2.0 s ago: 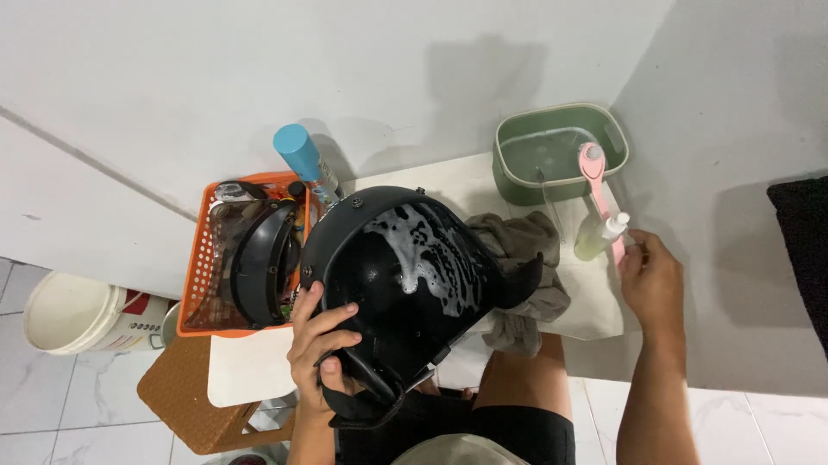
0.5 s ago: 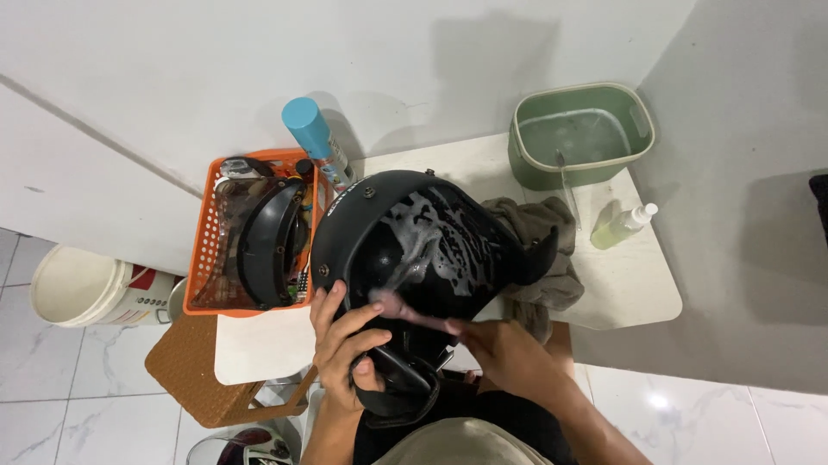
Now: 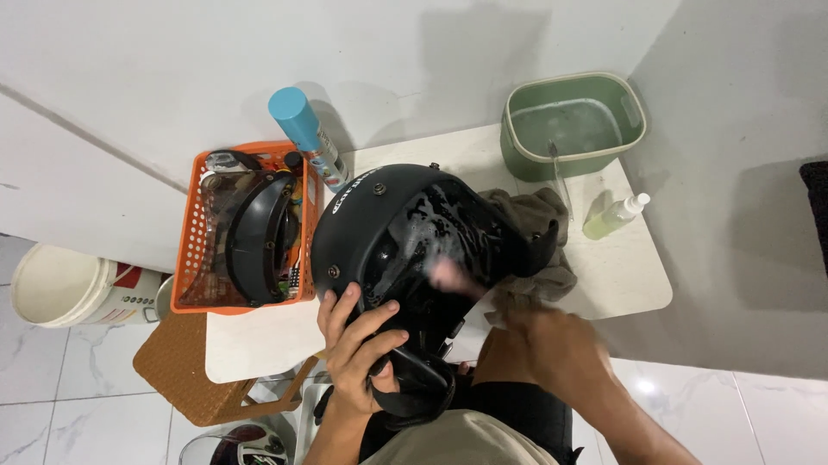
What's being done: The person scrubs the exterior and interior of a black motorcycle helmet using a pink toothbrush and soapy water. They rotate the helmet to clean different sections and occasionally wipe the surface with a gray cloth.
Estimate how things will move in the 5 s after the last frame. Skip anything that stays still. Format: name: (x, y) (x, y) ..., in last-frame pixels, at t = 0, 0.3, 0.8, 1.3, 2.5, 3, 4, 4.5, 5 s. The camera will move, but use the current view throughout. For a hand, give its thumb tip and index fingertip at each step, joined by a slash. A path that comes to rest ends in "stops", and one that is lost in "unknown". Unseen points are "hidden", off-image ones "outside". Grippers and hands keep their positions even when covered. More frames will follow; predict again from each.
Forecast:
black motorcycle helmet: (414, 271) (411, 269) (412, 268) (407, 268) (417, 269) (414, 274) (391, 289) stops
pink toothbrush: (484, 296) (477, 319) (480, 321) (474, 313) (508, 254) (438, 335) (432, 295) (400, 322) (422, 332)
left hand: (382, 363)/(408, 339) (376, 359)/(402, 334) (385, 364)/(409, 339) (383, 361)/(407, 334) (400, 349)/(423, 328) (384, 368)/(408, 339) (344, 395)/(373, 365) (347, 394)/(375, 363) (351, 395)/(378, 364)
right hand: (517, 329)/(510, 332) (511, 344)/(491, 325) (524, 355)/(477, 319) (531, 335)/(490, 329) (565, 330)/(511, 264) (478, 343)/(436, 335) (464, 319)/(461, 330) (434, 336)/(414, 323) (457, 347)/(429, 333)

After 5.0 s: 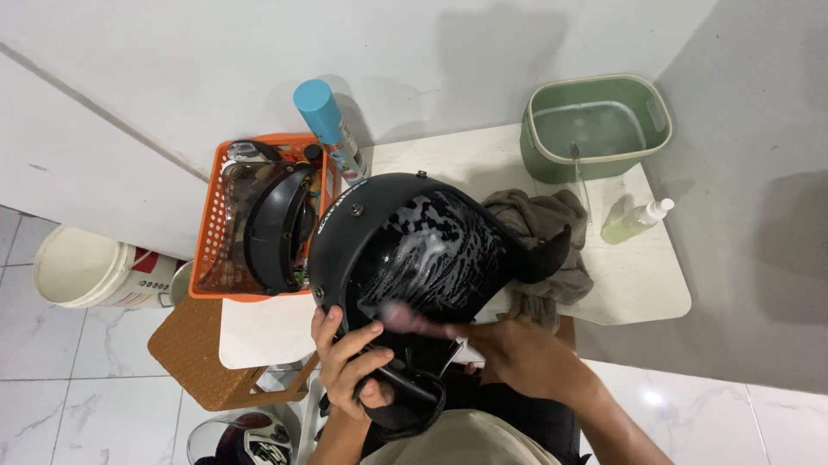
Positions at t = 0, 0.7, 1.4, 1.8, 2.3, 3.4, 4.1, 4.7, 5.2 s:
pink toothbrush: (436, 328) (477, 322) (461, 342) (468, 352) (484, 311) (452, 271) (414, 307) (402, 305) (403, 297)
left hand: (366, 386)/(393, 357) (372, 402)/(395, 370) (378, 397)/(403, 369) (379, 395)/(403, 369) (383, 393)/(407, 364) (361, 387)/(389, 360) (361, 384)/(392, 356) (350, 386)/(382, 357) (350, 381)/(384, 356)
right hand: (472, 344)/(443, 330) (503, 329)/(485, 323) (480, 356)/(460, 352) (499, 365)/(477, 369) (524, 349)/(498, 316) (485, 303)/(472, 279) (441, 330)/(420, 311) (432, 323)/(411, 307) (426, 323)/(407, 302)

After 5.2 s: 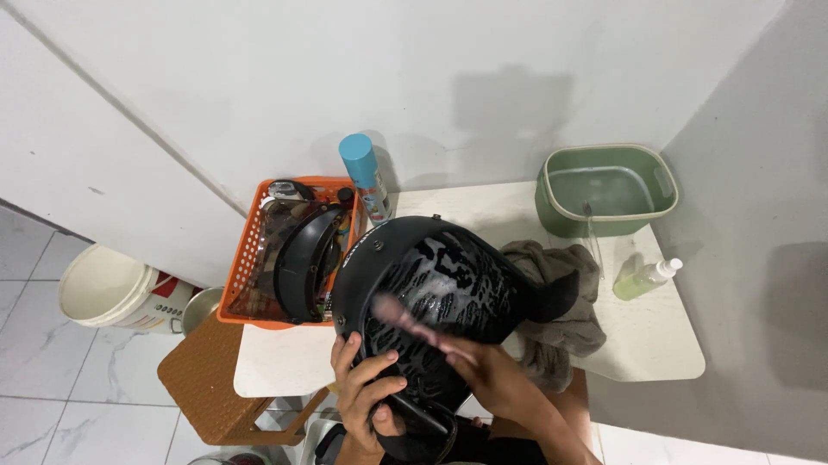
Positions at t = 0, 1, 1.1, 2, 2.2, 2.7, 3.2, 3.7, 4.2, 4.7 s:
pink toothbrush: (424, 333) (480, 306) (471, 335) (475, 286) (475, 279) (467, 297) (444, 371) (465, 356) (486, 325) (517, 326)
left hand: (378, 405)/(407, 386) (378, 406)/(407, 387) (380, 407)/(408, 387) (377, 406)/(406, 384) (373, 406)/(401, 383) (376, 408)/(405, 385) (380, 414)/(406, 391) (379, 415)/(404, 391) (383, 418)/(409, 395) (400, 422)/(422, 397)
right hand: (446, 360)/(428, 338) (504, 350)/(494, 338) (497, 367)/(483, 345) (505, 335)/(491, 304) (503, 330)/(492, 299) (487, 341)/(481, 319) (476, 387)/(458, 371) (508, 383)/(473, 371) (518, 364)/(495, 341) (552, 376)/(542, 364)

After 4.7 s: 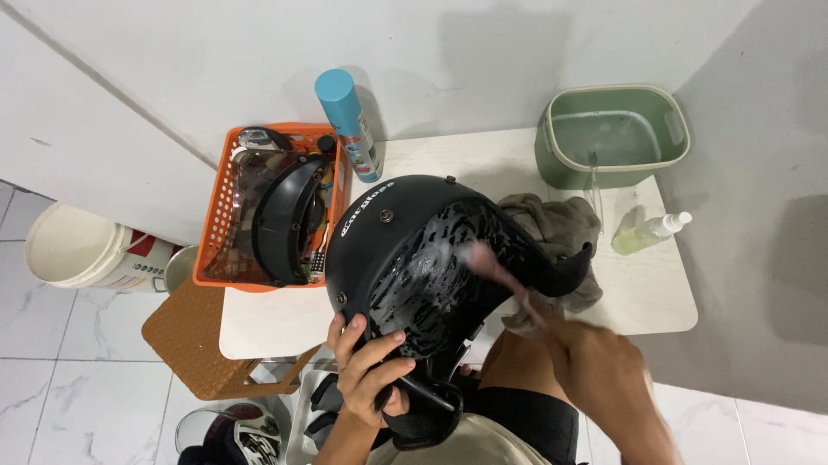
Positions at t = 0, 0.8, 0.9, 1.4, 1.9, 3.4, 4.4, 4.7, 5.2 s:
black motorcycle helmet: (428, 284) (427, 283) (424, 285) (426, 287) (423, 287) (414, 292) (413, 290) (418, 286) (423, 283)
pink toothbrush: (512, 285) (489, 332) (494, 315) (492, 330) (447, 331) (451, 289) (444, 281) (413, 338) (430, 329)
left hand: (391, 393)/(413, 364) (393, 398)/(417, 367) (391, 401)/(414, 372) (393, 406)/(416, 378) (388, 404)/(408, 375) (368, 397)/(396, 367) (366, 398)/(394, 366) (383, 392)/(403, 361) (431, 398)/(428, 362)
right hand: (548, 337)/(537, 323) (549, 381)/(504, 343) (526, 353)/(505, 321) (531, 341)/(507, 335) (482, 372)/(447, 327) (478, 324)/(464, 305) (470, 315)/(459, 287) (458, 361)/(428, 350) (448, 403)/(438, 378)

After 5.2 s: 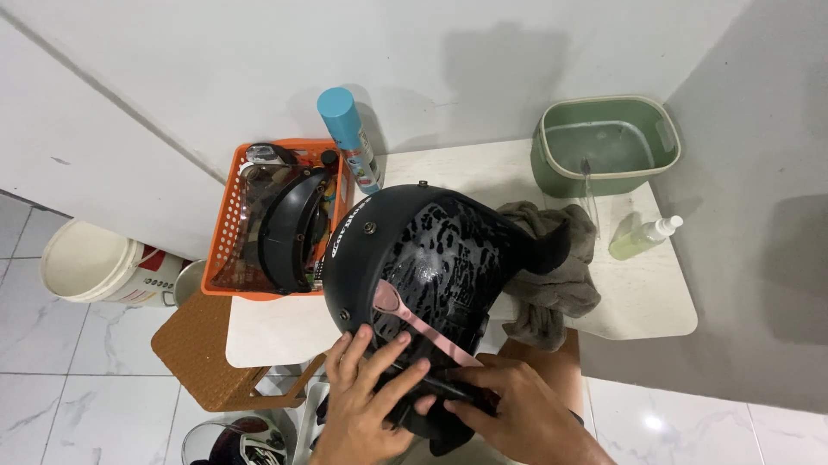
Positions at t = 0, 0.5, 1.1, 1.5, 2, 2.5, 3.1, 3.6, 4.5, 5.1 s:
black motorcycle helmet: (420, 287) (423, 291) (411, 312) (430, 260) (420, 268) (430, 269) (416, 267) stops
pink toothbrush: (428, 332) (439, 341) (449, 339) (465, 278) (471, 284) (515, 303) (553, 304) (593, 283) (577, 284) (559, 279)
left hand: (430, 398)/(426, 362) (399, 330)/(394, 256) (383, 250)/(392, 254) (395, 234)/(434, 188) (459, 255)/(467, 190) (498, 255)/(497, 196) (477, 246)/(480, 187) (440, 217)/(490, 196) (481, 221)/(510, 209) (522, 183)/(519, 193)
right hand: (446, 403)/(437, 380) (461, 406)/(456, 391) (484, 415)/(469, 388) (505, 341)/(478, 317) (506, 342)/(479, 318) (551, 330)/(533, 310) (595, 327)/(574, 314) (626, 325)/(614, 302) (606, 325)/(594, 301) (587, 323)/(579, 303)

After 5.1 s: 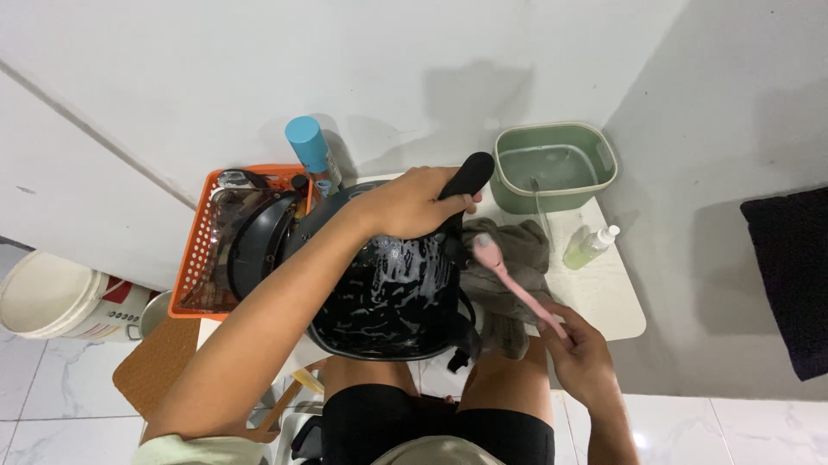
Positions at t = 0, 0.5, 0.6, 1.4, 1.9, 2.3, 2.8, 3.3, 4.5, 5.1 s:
pink toothbrush: (517, 288) (506, 289) (523, 282) (491, 270) (474, 260) (465, 265) (459, 307) (469, 293) (598, 175) (565, 226)
left hand: (472, 197)/(471, 207) (484, 200)/(471, 211) (484, 199)/(471, 210) (476, 193)/(463, 204) (475, 186)/(470, 207) (472, 188)/(475, 192) (493, 209)/(482, 220) (498, 196)/(487, 206) (485, 164)/(478, 157) (469, 177)/(479, 162)
right hand: (544, 328)/(536, 310) (537, 323)/(528, 303) (552, 318)/(545, 297) (519, 302)/(502, 276) (513, 293)/(516, 301) (493, 296)/(503, 311) (485, 321)/(483, 318) (491, 305)/(489, 308) (611, 182)/(611, 180) (601, 246)/(595, 237)

